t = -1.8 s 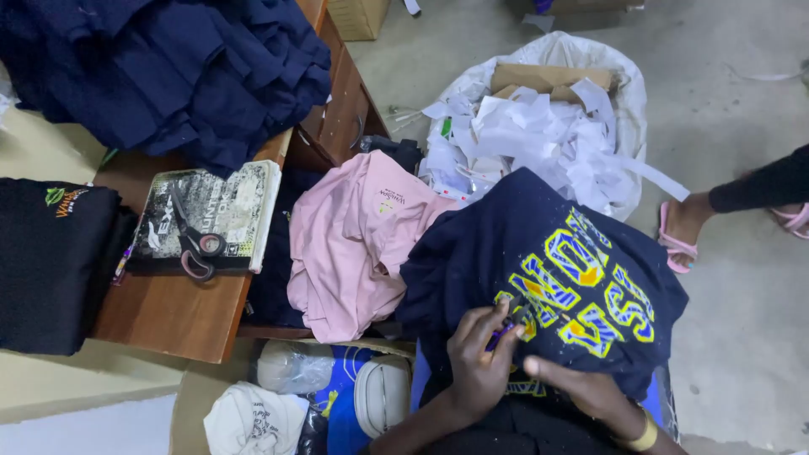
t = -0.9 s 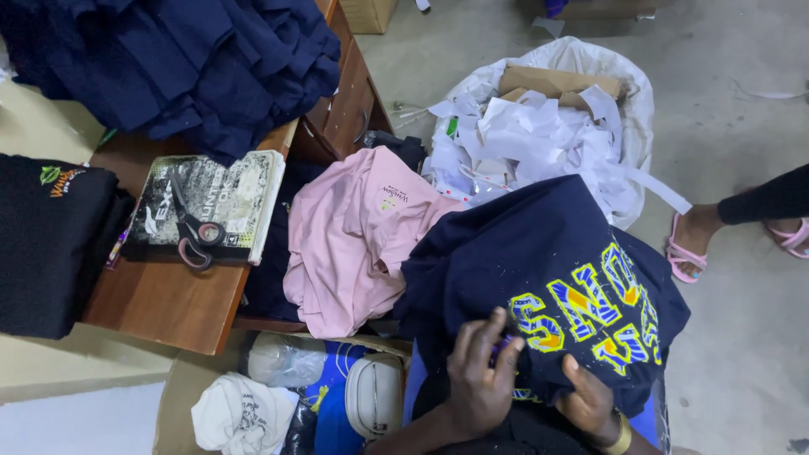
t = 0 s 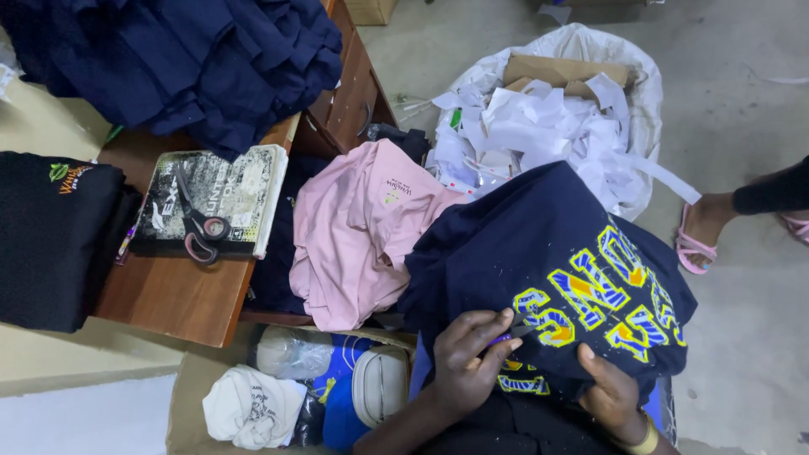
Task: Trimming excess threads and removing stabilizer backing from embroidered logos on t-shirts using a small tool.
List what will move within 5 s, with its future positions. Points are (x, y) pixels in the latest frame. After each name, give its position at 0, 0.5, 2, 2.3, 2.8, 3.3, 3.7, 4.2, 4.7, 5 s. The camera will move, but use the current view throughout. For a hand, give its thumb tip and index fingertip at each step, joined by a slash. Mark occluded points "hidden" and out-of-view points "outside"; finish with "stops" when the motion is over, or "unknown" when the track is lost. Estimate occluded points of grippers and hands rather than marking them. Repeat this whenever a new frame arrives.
navy t-shirt with yellow embroidered letters: (554, 276) (555, 277) (566, 289) stops
small purple thread snips: (512, 335) (520, 327) (527, 328) (520, 339) (515, 339) (514, 341) (515, 338) (523, 339) (522, 341) (517, 336)
left hand: (518, 337)/(509, 314) (525, 333)/(522, 321) (539, 345)/(549, 321) (533, 348)/(537, 328) stops
right hand: (582, 372)/(586, 352) (583, 371)/(586, 352) (627, 339)/(603, 299) (637, 343)/(610, 296) (635, 340)/(614, 297) (629, 344)/(610, 299) (635, 343)/(615, 301) (633, 340)/(609, 302) (629, 344)/(605, 300) (620, 340)/(599, 301)

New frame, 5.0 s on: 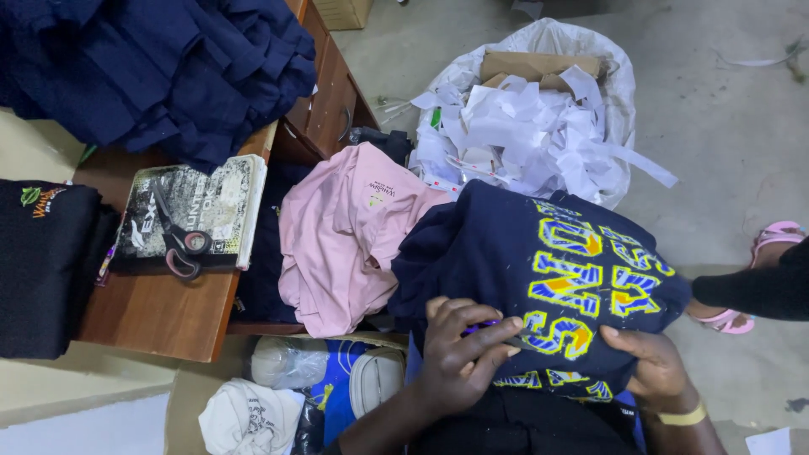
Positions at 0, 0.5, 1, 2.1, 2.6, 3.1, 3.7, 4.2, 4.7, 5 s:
navy t-shirt with yellow embroidered letters: (546, 278) (543, 264) (520, 283) (545, 302) (537, 296) (546, 280) (546, 282) stops
small purple thread snips: (498, 330) (488, 320) (352, 302) (407, 256) (486, 242) (549, 327) (553, 330) (554, 330) (538, 334) (544, 331)
left hand: (517, 342)/(518, 324) (508, 322)/(499, 302) (388, 286)/(379, 261) (441, 249)/(424, 252) (501, 249)/(492, 217) (552, 343)/(543, 304) (549, 334)/(548, 311) (549, 335)/(546, 311) (539, 338)/(536, 312) (538, 337)/(537, 320)
right hand: (602, 326)/(581, 289) (564, 344)/(563, 326) (586, 423)/(559, 376) (495, 203)/(516, 198) (558, 314)/(524, 285) (595, 305)/(569, 277) (598, 308)/(579, 286) (594, 315)/(574, 285) (594, 318)/(568, 293) (590, 322)/(569, 294)

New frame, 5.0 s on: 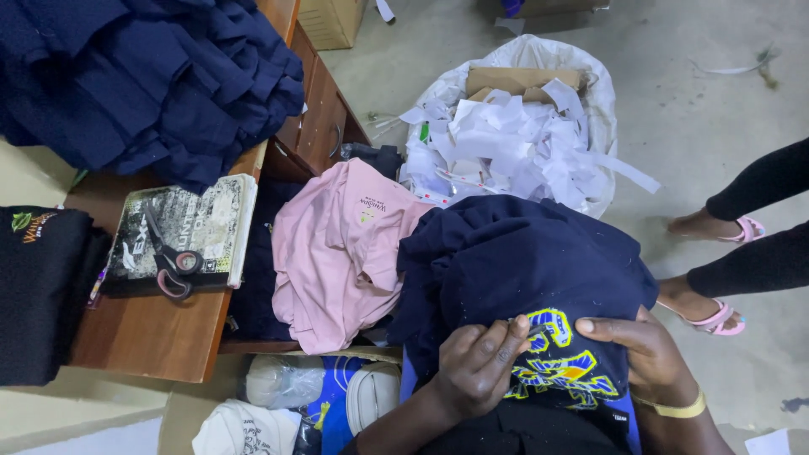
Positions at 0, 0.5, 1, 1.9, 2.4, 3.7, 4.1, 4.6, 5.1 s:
small purple thread snips: (528, 334) (522, 339) (505, 327) (501, 332) (499, 334) (500, 326) stops
left hand: (524, 340)/(522, 323) (517, 342)/(524, 323) (515, 336)/(535, 327) (516, 340)/(534, 327) (499, 342)/(486, 315) (498, 329)/(488, 313) (498, 328)/(486, 312) (500, 328)/(488, 310) (501, 328)/(493, 311)
right hand: (575, 324)/(554, 298) (571, 330)/(548, 296) (570, 341)/(543, 306) (571, 340)/(550, 301) (599, 306)/(561, 311) (591, 293)/(555, 289) (595, 291)/(557, 288) (596, 291)/(559, 287) (586, 295)/(563, 288)

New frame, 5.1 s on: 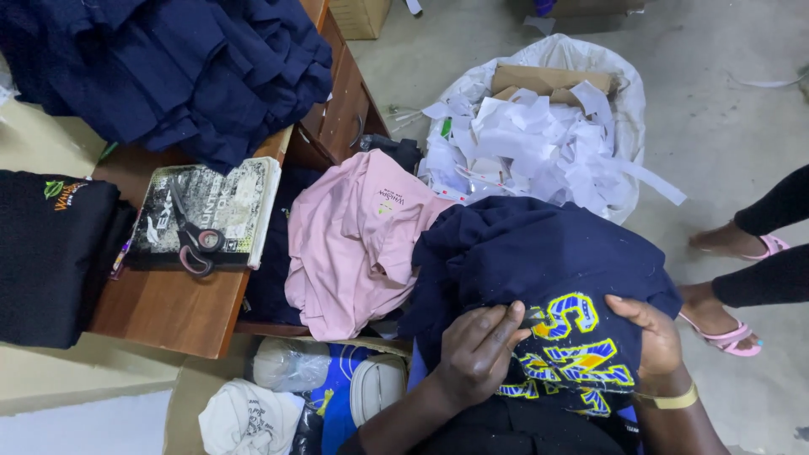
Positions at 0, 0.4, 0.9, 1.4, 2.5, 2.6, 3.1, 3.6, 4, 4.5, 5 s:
navy t-shirt with yellow embroidered letters: (549, 286) (548, 285) (547, 285) (550, 285) (566, 289) (563, 285) (579, 289) (568, 291) stops
small purple thread snips: (526, 322) (530, 323) (534, 325) (545, 334) (566, 349) (578, 354) (590, 335) (589, 339) stops
left hand: (524, 326)/(519, 308) (527, 328)/(522, 309) (529, 326)/(530, 311) (542, 335)/(542, 318) (572, 358)/(571, 328) (589, 363)/(592, 334) (590, 348)/(586, 319) (584, 349)/(583, 323) (587, 351)/(586, 327) stops
right hand: (608, 300)/(584, 292) (601, 298)/(573, 295) (604, 282)/(569, 288) (614, 303)/(610, 276) (629, 249)/(620, 222) (623, 235)/(599, 252) (598, 282)/(571, 291) (596, 322)/(589, 289) (604, 323)/(595, 292) (601, 326)/(601, 293) (605, 324)/(593, 295)

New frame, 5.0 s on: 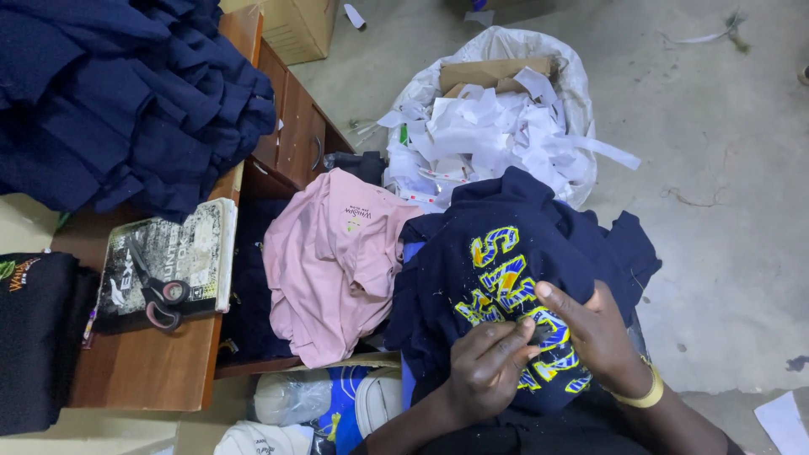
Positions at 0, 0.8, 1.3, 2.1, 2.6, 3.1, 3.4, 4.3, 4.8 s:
navy t-shirt with yellow embroidered letters: (522, 283) (521, 280) (533, 292) (540, 258) (515, 284) stops
small purple thread snips: (533, 339) (535, 347) (489, 320) (413, 279) (372, 257) (504, 332) (505, 335) (512, 337) (503, 334)
left hand: (536, 347)/(529, 323) (538, 351)/(537, 333) (497, 324)/(491, 304) (422, 269)/(427, 290) (373, 243)/(379, 223) (511, 335)/(498, 311) (515, 342)/(498, 315) (515, 345)/(506, 318) (501, 335)/(499, 317)
right hand: (564, 310)/(547, 285) (529, 288)/(572, 308) (575, 275)/(628, 261) (627, 241)/(644, 223) (597, 314)/(571, 280) (589, 307)/(579, 284) (586, 313)/(586, 282) (573, 339)/(588, 301) (560, 357)/(579, 313)

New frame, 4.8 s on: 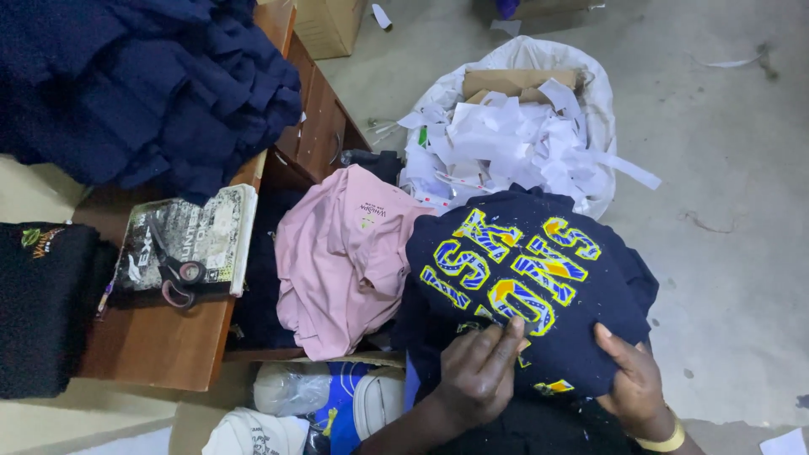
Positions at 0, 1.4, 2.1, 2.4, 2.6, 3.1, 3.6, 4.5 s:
navy t-shirt with yellow embroidered letters: (531, 286) (534, 290) (536, 289) (536, 289) (533, 288) (538, 293) (534, 288) (547, 293)
small purple thread snips: (521, 339) (519, 341) (520, 340) (523, 337) (522, 337) (488, 322) (523, 336) (546, 348)
left hand: (519, 339)/(518, 321) (514, 345)/(522, 329) (516, 344)/(523, 329) (517, 336)/(526, 325) (503, 323)/(525, 327) (501, 329)/(492, 307) (529, 343)/(522, 320) (546, 346)/(550, 341)
right hand: (575, 367)/(598, 323) (609, 330)/(587, 300) (625, 301)/(594, 282) (617, 292)/(587, 278) (621, 289)/(587, 276) (614, 315)/(604, 291) (608, 308)/(588, 286) (625, 310)/(605, 280)

